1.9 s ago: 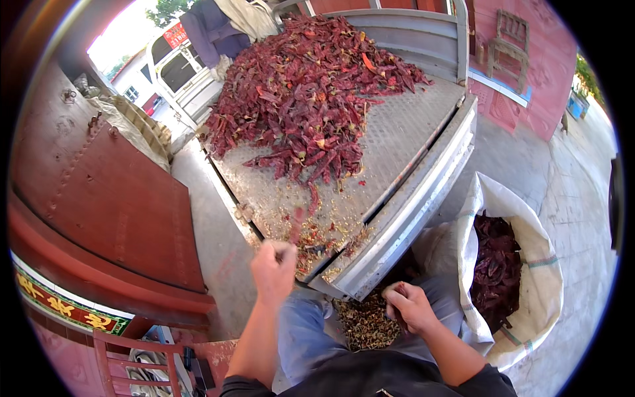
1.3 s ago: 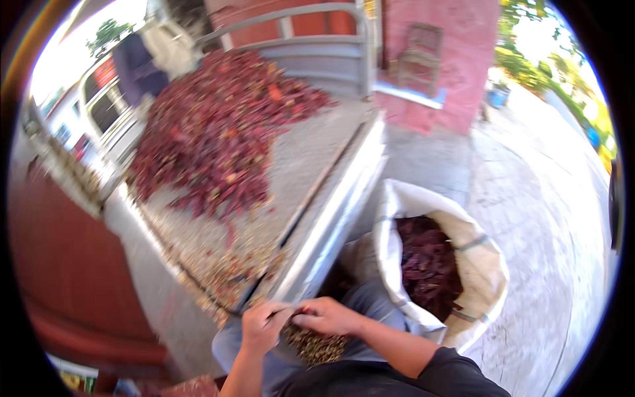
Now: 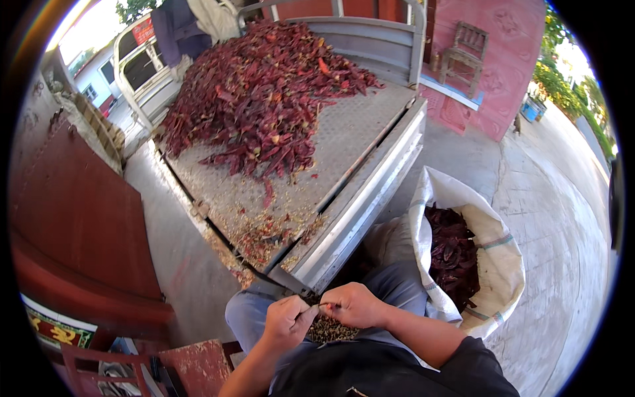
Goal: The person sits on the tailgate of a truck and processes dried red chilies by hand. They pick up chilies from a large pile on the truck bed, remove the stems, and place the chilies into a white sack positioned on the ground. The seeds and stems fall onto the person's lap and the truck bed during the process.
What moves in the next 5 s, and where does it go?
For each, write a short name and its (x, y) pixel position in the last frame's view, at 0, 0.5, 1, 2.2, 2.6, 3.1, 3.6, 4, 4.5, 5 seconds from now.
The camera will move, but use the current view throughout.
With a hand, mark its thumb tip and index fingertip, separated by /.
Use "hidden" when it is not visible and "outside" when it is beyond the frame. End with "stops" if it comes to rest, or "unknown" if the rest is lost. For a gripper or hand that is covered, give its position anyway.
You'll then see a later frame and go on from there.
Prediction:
dried red chili: (325, 307) (344, 302) (466, 245) hidden hidden hidden hidden hidden hidden hidden
dried red chili: (268, 192) (268, 192) (268, 192) (424, 247) hidden hidden hidden hidden hidden hidden
bunch of dried red chilies: (275, 157) (275, 157) (275, 157) (275, 157) (281, 149) (289, 172) (287, 183) (276, 185) stops
dried red chili: hidden hidden hidden hidden hidden hidden (271, 194) (305, 226) (348, 293) (339, 307)
left hand: (314, 310)/(303, 318) (312, 308)/(304, 317) (279, 244)/(274, 239) (301, 244)/(301, 237) (285, 158)/(272, 133) (286, 185)/(278, 176) (267, 193)/(265, 190) (287, 243)/(284, 246) (333, 304)/(330, 301) (326, 299)/(329, 299)
right hand: (321, 312)/(326, 312) (335, 291)/(340, 291) (462, 245)/(463, 235) (429, 251)/(423, 247) (464, 277)/(462, 274) (437, 270)/(435, 268) (376, 273)/(373, 270) (341, 271)/(339, 249) (350, 304)/(352, 298) (341, 302)/(346, 314)

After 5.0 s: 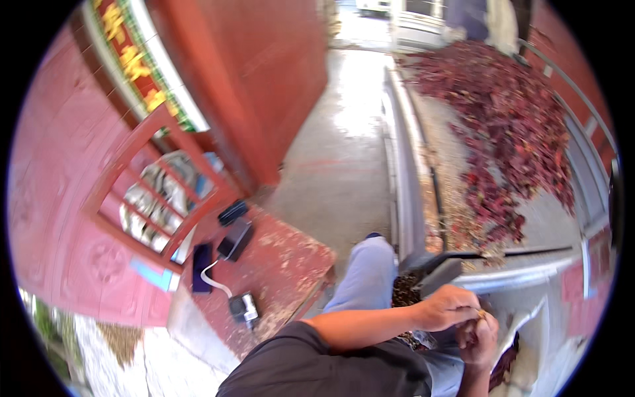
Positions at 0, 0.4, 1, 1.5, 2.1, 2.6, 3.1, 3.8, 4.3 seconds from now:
dried red chili: (473, 328) (461, 326) (486, 324) (468, 340) (468, 308) (460, 315) (491, 343) hidden hidden
dried red chili: hidden (498, 234) (498, 234) (491, 226) (496, 298) (479, 306) (502, 339) hidden hidden
dried red chili: hidden hidden hidden hidden hidden hidden (476, 216) (477, 220) (469, 259)
left hand: (475, 315)/(473, 315) (452, 316)/(454, 314) (442, 315)/(448, 308) (474, 229)/(467, 221) (467, 295)/(472, 282) (446, 300)/(447, 296) (448, 300)/(451, 291) (457, 227)/(461, 225) (457, 257)/(464, 248)
right hand: (484, 325)/(466, 336) (455, 323)/(449, 332) (499, 314)/(493, 314) (472, 326)/(470, 331) (470, 296)/(465, 298) (455, 308)/(452, 310) (507, 328)/(503, 326) (495, 328)/(491, 322) (465, 248)/(456, 248)

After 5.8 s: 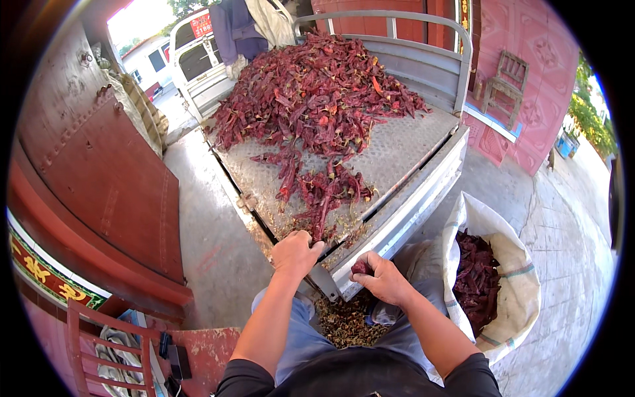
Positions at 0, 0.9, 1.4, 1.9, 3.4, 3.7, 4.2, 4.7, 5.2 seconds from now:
dried red chili: (361, 268) (363, 287) (467, 256) hidden hidden hidden hidden hidden hidden
dried red chili: (319, 224) (356, 286) (470, 251) hidden hidden hidden hidden hidden hidden
dried red chili: hidden hidden hidden hidden (330, 192) (321, 214) (349, 276) (358, 282) (464, 241)
left hand: (319, 245)/(305, 245) (340, 294)/(336, 292) (332, 251)/(324, 238) (308, 221)/(300, 213) (328, 207)/(330, 190) (310, 217)/(321, 207) (339, 268)/(349, 252) (334, 284)/(339, 279) (345, 283)/(340, 282)
right hand: (353, 277)/(358, 268) (352, 293)/(355, 291) (464, 249)/(463, 247) (447, 266)/(448, 259) (499, 270)/(503, 263) (451, 270)/(447, 267) (347, 267)/(338, 271) (355, 287)/(352, 282) (354, 273)/(355, 285)

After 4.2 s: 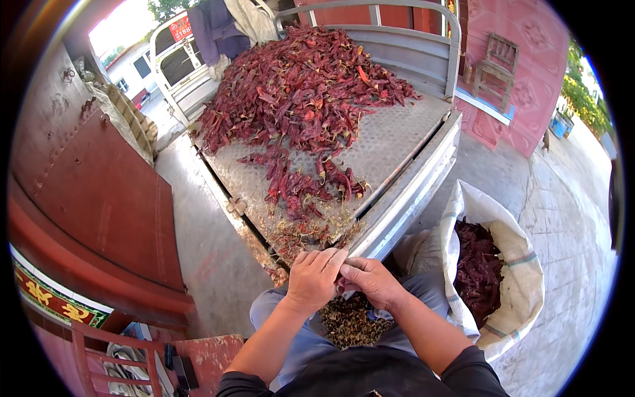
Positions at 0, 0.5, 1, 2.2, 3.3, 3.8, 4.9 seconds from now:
dried red chili: (344, 278) (355, 283) (463, 234) hidden hidden hidden hidden
dried red chili: (295, 206) (295, 206) (295, 206) (294, 210) (319, 238) (467, 251) hidden
handful of dried red chilies: hidden hidden hidden hidden (301, 190) (301, 190) (327, 238)
left hand: (334, 270)/(343, 253) (330, 286)/(334, 280) (341, 284)/(336, 284) (287, 217)/(289, 206) (312, 249)/(317, 244) (318, 217)/(308, 206) (319, 259)/(315, 245)
right hand: (342, 269)/(333, 272) (351, 288)/(348, 283) (350, 273)/(352, 285) (488, 257)/(489, 251) (329, 242)/(327, 239) (465, 258)/(468, 249) (328, 235)/(326, 237)

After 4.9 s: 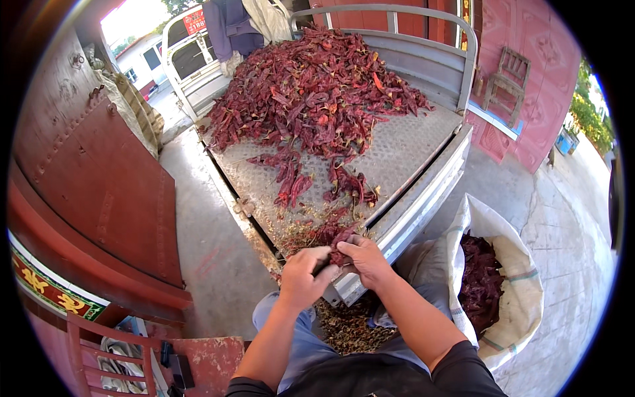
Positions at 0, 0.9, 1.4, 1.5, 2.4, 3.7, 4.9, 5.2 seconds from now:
handful of dried red chilies: (335, 244) (350, 247) (439, 270) (478, 274) hidden hidden hidden hidden
dried red chili: hidden hidden hidden hidden (291, 178) (396, 289) (379, 310) hidden
left hand: (328, 266)/(325, 252) (328, 249)/(325, 243) (369, 263)/(373, 253) (350, 235)/(352, 224) (302, 191)/(304, 183) (371, 293)/(376, 284) (368, 285)/(369, 291) (354, 299)/(355, 289)
right hand: (339, 242)/(336, 244) (367, 269)/(363, 266) (447, 268)/(444, 268) (485, 271)/(482, 272) (458, 288)/(458, 281) (402, 290)/(406, 275) (382, 313)/(378, 321) (448, 295)/(445, 293)

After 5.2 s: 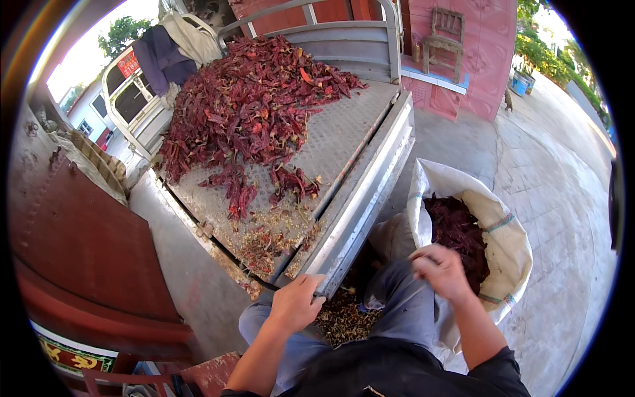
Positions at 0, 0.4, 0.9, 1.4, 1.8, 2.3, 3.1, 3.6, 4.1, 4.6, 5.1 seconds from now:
dried red chili: (280, 185) (283, 180) (266, 215) (318, 273) (312, 282) (315, 283) (367, 291) (338, 273) hidden hidden hidden
dried red chili: hidden hidden hidden (294, 203) (294, 203) (294, 203) (291, 204) (320, 247) (320, 278) (315, 298) (462, 225)
left hand: (323, 291)/(321, 281) (302, 196)/(290, 193) (262, 233)/(257, 230) (318, 278)/(314, 269) (302, 270)/(304, 274) (304, 273)/(306, 279) (289, 216)/(281, 209) (312, 270)/(315, 265) (318, 284)/(314, 278) (310, 292)/(308, 299) (313, 253)/(303, 246)
right hand: (416, 265)/(414, 263) (459, 252)/(460, 244) (364, 257)/(361, 252) (318, 278)/(330, 275) (310, 289)/(317, 291) (315, 293)/(328, 287) (362, 281)/(358, 284) (327, 254)/(320, 258) (324, 287)/(325, 279) (322, 301)/(321, 302) (458, 228)/(457, 226)

